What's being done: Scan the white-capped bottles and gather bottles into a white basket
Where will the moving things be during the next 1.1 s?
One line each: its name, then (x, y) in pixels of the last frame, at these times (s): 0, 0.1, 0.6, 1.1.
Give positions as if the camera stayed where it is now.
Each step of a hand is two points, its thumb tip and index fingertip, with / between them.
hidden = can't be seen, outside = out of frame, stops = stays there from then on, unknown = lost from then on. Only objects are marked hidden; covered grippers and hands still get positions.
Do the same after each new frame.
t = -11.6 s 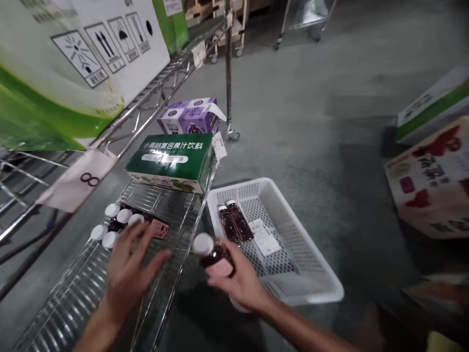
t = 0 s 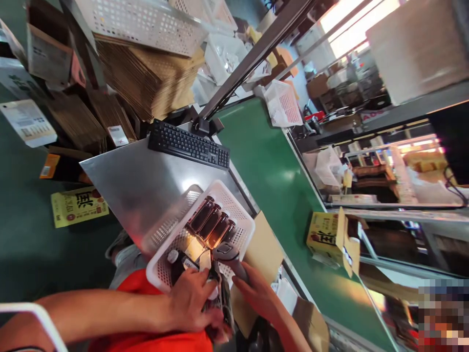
left hand: (220, 311)/(213, 289) (216, 285)/(212, 283) (221, 276)/(210, 262) (220, 284)/(209, 267)
right hand: (233, 276)/(229, 273) (233, 277)/(230, 274) (229, 280)/(223, 273) (226, 279)/(220, 271)

